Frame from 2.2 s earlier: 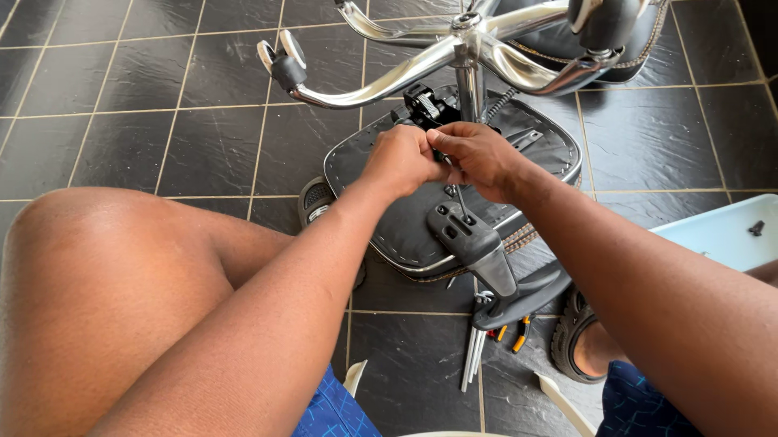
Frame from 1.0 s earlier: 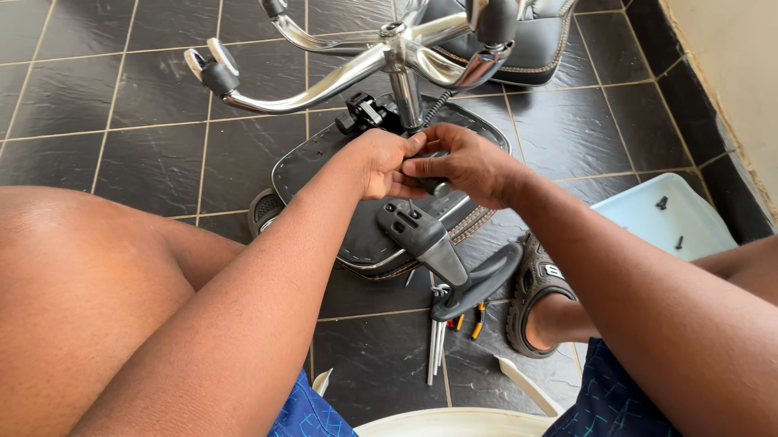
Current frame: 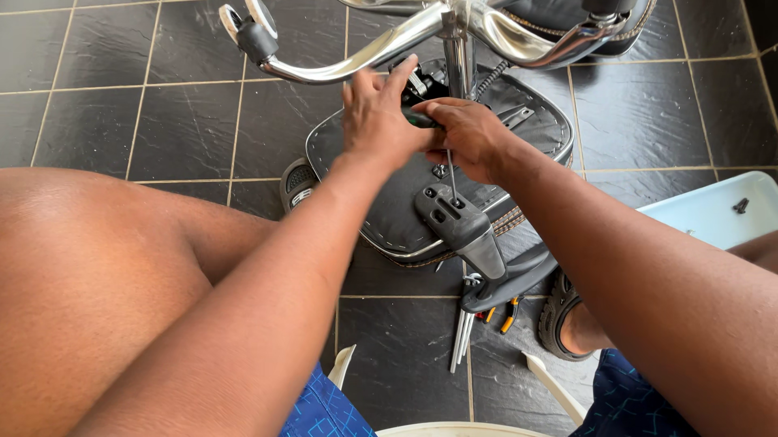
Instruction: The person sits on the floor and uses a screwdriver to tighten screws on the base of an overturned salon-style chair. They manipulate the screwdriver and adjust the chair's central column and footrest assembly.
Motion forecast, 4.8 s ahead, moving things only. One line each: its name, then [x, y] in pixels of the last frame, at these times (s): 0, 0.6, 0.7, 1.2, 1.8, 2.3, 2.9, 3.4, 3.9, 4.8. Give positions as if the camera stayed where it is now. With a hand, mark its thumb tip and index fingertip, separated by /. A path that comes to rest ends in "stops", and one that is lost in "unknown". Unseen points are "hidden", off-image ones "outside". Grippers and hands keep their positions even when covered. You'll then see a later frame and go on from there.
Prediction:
green-handled screwdriver with hex key shaft: [422, 119] [420, 176] [429, 173] [489, 138] [411, 111] [394, 177] [468, 152] [489, 126] [414, 117] [431, 192]
left hand: [439, 133]/[411, 57] [437, 122]/[447, 144] [444, 126]/[457, 142] [452, 117]/[435, 148] [442, 144]/[450, 145] [422, 177]/[413, 139] [484, 119]/[481, 145] [445, 159]/[454, 149] [437, 155]/[436, 153] [460, 156]/[454, 155]
right hand: [432, 105]/[415, 110] [444, 108]/[443, 134] [435, 134]/[449, 143] [506, 125]/[511, 118] [417, 114]/[406, 127] [429, 139]/[448, 139] [466, 163]/[460, 147] [505, 100]/[510, 105] [428, 113]/[420, 136] [454, 130]/[455, 148]

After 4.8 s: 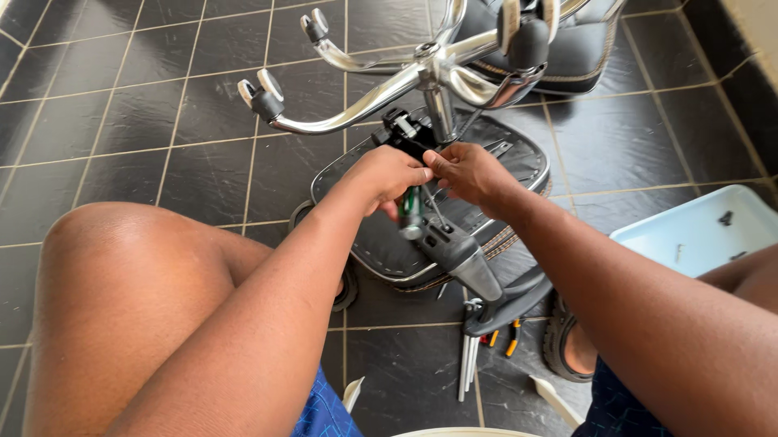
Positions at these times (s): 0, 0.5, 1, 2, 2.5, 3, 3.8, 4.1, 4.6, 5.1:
green-handled screwdriver with hex key shaft: [411, 208] [443, 167] [458, 136] [419, 159] [429, 185] [457, 161] [417, 156] [395, 162] [435, 178] [465, 145]
left hand: [432, 174]/[429, 175] [442, 143]/[437, 158] [438, 138]/[428, 162] [418, 150]/[375, 150] [435, 153]/[430, 185] [433, 146]/[415, 175] [406, 151]/[403, 148] [416, 178]/[399, 162] [432, 140]/[437, 162] [443, 145]/[428, 168]
right hand: [424, 153]/[430, 169] [448, 170]/[451, 142] [457, 130]/[473, 129] [425, 169]/[440, 166] [440, 198]/[422, 144] [484, 157]/[476, 148] [403, 149]/[404, 158] [403, 162]/[406, 160] [445, 134]/[433, 173] [486, 120]/[506, 124]

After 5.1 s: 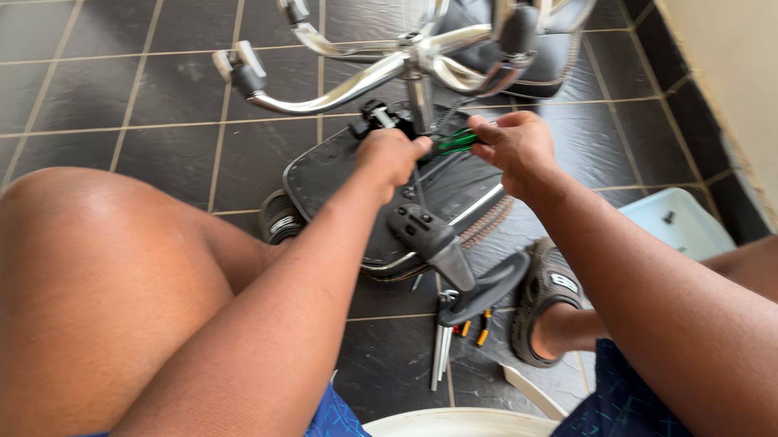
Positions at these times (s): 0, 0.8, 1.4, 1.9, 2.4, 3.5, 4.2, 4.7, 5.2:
green-handled screwdriver with hex key shaft: [453, 142] [392, 142] [418, 185] [441, 154] [400, 142] [394, 195] [451, 151] [435, 127] [404, 133]
left hand: [432, 141]/[416, 163] [413, 167]/[394, 139] [432, 147]/[429, 166] [416, 142]/[393, 163] [413, 147]/[400, 123] [413, 153]/[422, 154] [430, 141]/[410, 161] [427, 132]/[412, 156] [410, 135]/[401, 151]
right hand: [475, 118]/[493, 124] [393, 146]/[388, 147] [420, 158]/[412, 158] [468, 140]/[478, 135] [399, 184]/[390, 149] [409, 148]/[417, 166] [471, 142]/[483, 138] [425, 150]/[443, 117] [400, 172]/[409, 131]

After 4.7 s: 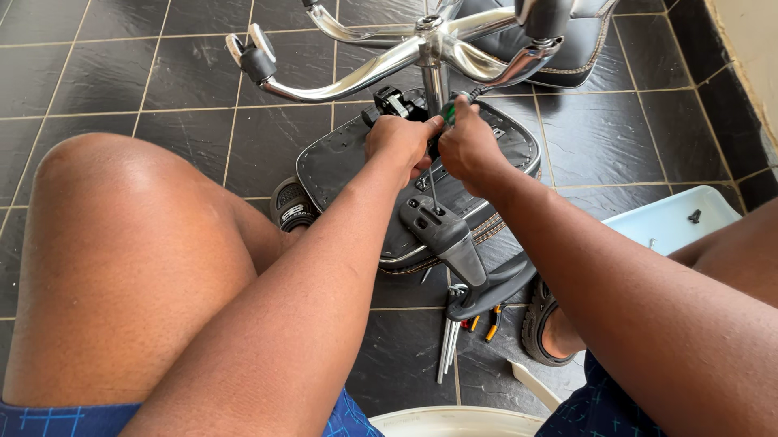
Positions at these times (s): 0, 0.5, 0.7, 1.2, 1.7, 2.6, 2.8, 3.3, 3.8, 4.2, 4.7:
green-handled screwdriver with hex key shaft: [450, 115] [419, 121] [414, 121] [388, 130] [404, 138] [429, 165] [446, 151] [462, 119] [440, 114] [426, 114] [393, 131]
left hand: [442, 119]/[426, 144] [424, 122]/[415, 139] [420, 125]/[417, 141] [422, 133]/[371, 141] [436, 133]/[391, 126] [411, 122]/[417, 137] [417, 124]/[410, 149] [437, 126]/[428, 125] [430, 126]/[419, 103] [426, 131]/[426, 122] [416, 140]/[380, 122]
right hand: [438, 138]/[458, 105] [413, 160]/[423, 119] [414, 159]/[412, 117] [416, 151]/[405, 134] [423, 146]/[406, 137] [427, 180]/[433, 147] [470, 164]/[465, 140] [466, 123]/[487, 95] [415, 163]/[442, 105] [414, 154]/[433, 120] [424, 151]/[402, 132]

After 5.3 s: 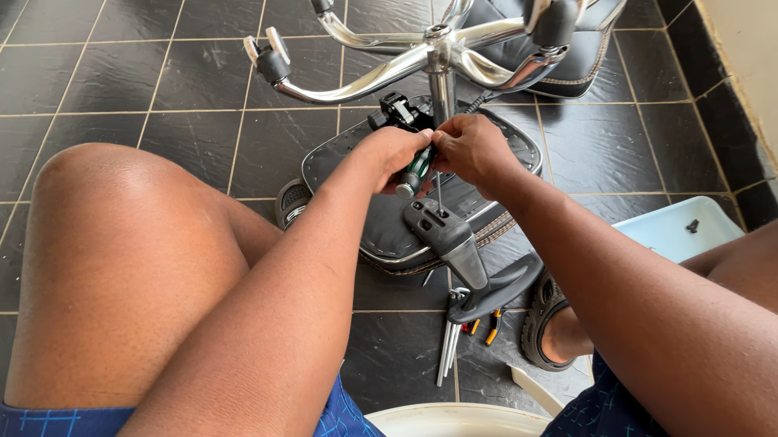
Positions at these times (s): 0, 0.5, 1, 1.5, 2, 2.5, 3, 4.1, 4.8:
green-handled screwdriver with hex key shaft: [417, 169] [443, 144] [468, 117] [439, 111] [391, 122] [396, 162] [443, 151] [423, 140] [438, 175]
left hand: [431, 132]/[433, 159] [426, 125]/[427, 141] [448, 125]/[427, 115] [420, 118]/[433, 133] [408, 132]/[355, 122] [418, 141]/[381, 158] [446, 114]/[445, 144] [418, 148]/[411, 137] [452, 138]/[441, 155]
right hand: [430, 131]/[431, 141] [440, 166]/[443, 144] [452, 121]/[477, 113] [419, 123]/[427, 127] [419, 148]/[413, 123] [427, 144]/[428, 128] [439, 127]/[431, 139] [426, 143]/[415, 136] [447, 116]/[439, 135]

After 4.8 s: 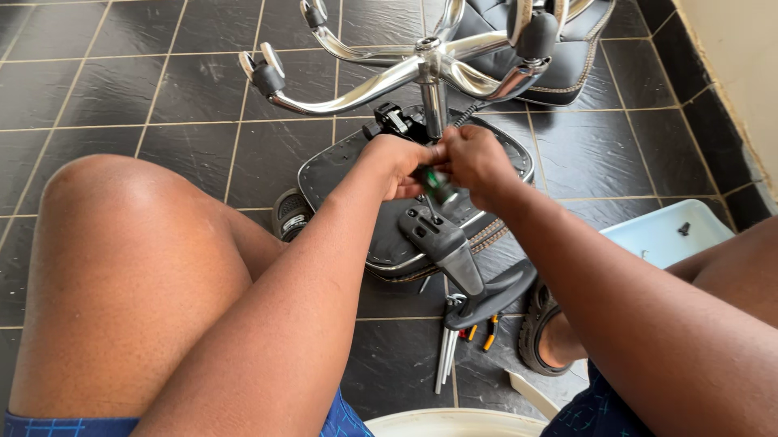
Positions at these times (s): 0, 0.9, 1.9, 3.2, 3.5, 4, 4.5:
green-handled screwdriver with hex key shaft: [434, 182] [454, 129] [398, 171] [423, 173] [447, 150] [453, 128] [407, 130]
left hand: [447, 146]/[437, 162] [428, 137]/[423, 151] [415, 141]/[398, 163] [415, 135]/[431, 145] [421, 132]/[424, 150] [438, 146]/[432, 153] [430, 139]/[426, 150]
right hand: [442, 125]/[435, 143] [448, 120]/[460, 125] [416, 167]/[416, 152] [412, 159]/[417, 149] [456, 145]/[457, 138] [457, 148]/[475, 116] [426, 224]/[433, 215]

